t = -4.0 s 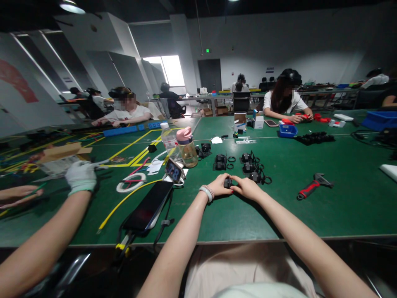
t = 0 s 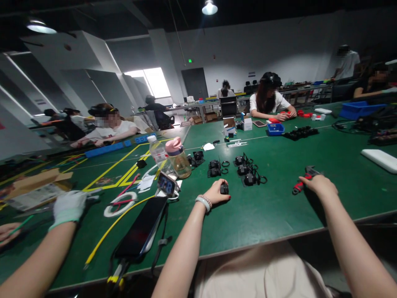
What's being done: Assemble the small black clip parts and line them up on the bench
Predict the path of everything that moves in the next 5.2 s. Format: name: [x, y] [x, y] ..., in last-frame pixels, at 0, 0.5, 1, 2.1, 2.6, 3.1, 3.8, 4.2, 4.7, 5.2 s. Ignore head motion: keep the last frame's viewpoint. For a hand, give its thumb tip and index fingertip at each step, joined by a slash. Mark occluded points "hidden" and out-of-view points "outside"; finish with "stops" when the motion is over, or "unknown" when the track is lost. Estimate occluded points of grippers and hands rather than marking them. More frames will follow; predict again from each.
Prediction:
small black plastic clip part: [225, 189] [225, 189] [219, 182] [220, 187] [221, 190] [223, 190] [221, 186] [221, 184] [221, 184] [213, 180]
red-handled adjustable wrench: [306, 182] [307, 184] [311, 180] [246, 182] [245, 185] [244, 187] [244, 190] [241, 190] [240, 192] [241, 189]
left hand: [229, 198]/[228, 185] [230, 199]/[228, 186] [227, 188]/[224, 180] [215, 180]/[229, 179] [218, 182]/[233, 186] [219, 181]/[234, 186] [216, 179]/[226, 180] [218, 180]/[225, 179] [218, 181]/[223, 177] [208, 177]/[218, 174]

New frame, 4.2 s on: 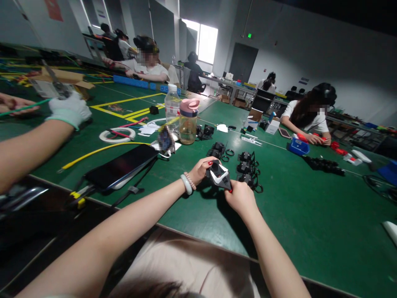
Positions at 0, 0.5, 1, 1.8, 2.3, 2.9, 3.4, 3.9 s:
small black plastic clip part: [215, 169] [214, 169] [208, 161] [210, 171] [212, 177] [212, 176] [215, 172] [217, 172]
left hand: [213, 163]/[220, 166] [212, 164]/[220, 163] [205, 155]/[217, 157] unknown

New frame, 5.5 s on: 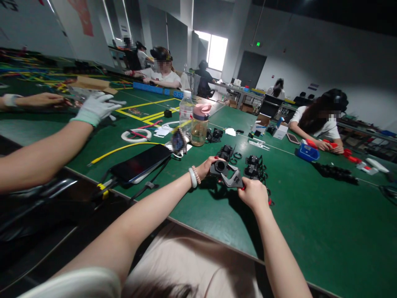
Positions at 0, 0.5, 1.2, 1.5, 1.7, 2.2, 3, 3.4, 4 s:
small black plastic clip part: [219, 167] [221, 172] [222, 177] [223, 176] [223, 175] [223, 174] [225, 171] stops
red-handled adjustable wrench: [243, 184] [242, 185] [239, 187] [239, 188] [239, 188] [238, 188] [237, 189] stops
left hand: [221, 159]/[229, 169] [224, 163]/[230, 176] [223, 169]/[228, 180] [224, 169]/[228, 177] [224, 168]/[228, 178] [225, 168]/[228, 175] [226, 165]/[231, 171] [226, 166]/[231, 170] [225, 170]/[230, 167]
right hand: [242, 188]/[243, 188] [242, 189]/[244, 189] [239, 190]/[239, 189] [238, 190]/[239, 189] [239, 190]/[239, 189] [237, 190]/[237, 190] [236, 190]/[235, 191] stops

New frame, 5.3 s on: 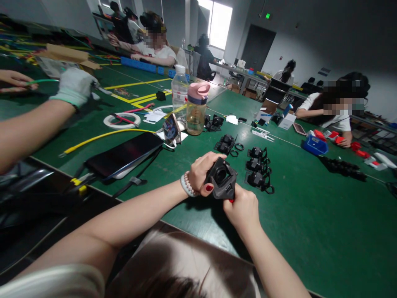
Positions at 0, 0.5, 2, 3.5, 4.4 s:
small black plastic clip part: [219, 173] [210, 150] [218, 177] [224, 173] [223, 174]
red-handled adjustable wrench: [231, 196] [235, 187] stops
left hand: [214, 190]/[226, 160] [202, 144]/[220, 142] [224, 162]/[228, 184] [223, 157]/[230, 172] [222, 159]/[230, 173]
right hand: [231, 197]/[229, 193] [234, 190]/[235, 189] [237, 190]/[238, 190] [237, 190]/[237, 188] [226, 196]/[240, 167]

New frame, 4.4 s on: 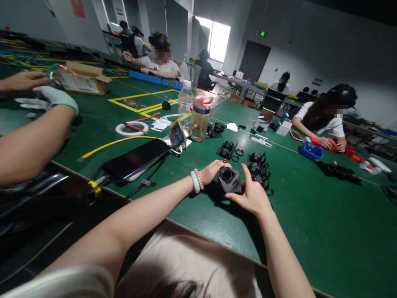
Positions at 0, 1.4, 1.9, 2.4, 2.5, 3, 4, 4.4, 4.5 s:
small black plastic clip part: [226, 175] [226, 173] [225, 173] [225, 175] [225, 174] [225, 174] [223, 168] [213, 154] [218, 160]
red-handled adjustable wrench: [240, 188] [237, 188] [236, 189] [234, 192] [234, 191] [233, 192] [235, 184] [241, 184] [244, 182]
left hand: [226, 161]/[232, 174] [224, 162]/[233, 170] [223, 163]/[233, 170] [222, 166]/[231, 172] [222, 167]/[231, 172] [222, 169]/[231, 173] [220, 162]/[227, 167] [212, 150]/[217, 153] [214, 152]/[220, 157]
right hand: [230, 195]/[242, 169] [226, 194]/[237, 167] [225, 194]/[237, 167] [225, 196]/[236, 169] [224, 196]/[236, 169] [222, 198]/[235, 170] [222, 190]/[237, 165] [225, 189]/[242, 163] [229, 187]/[247, 161]

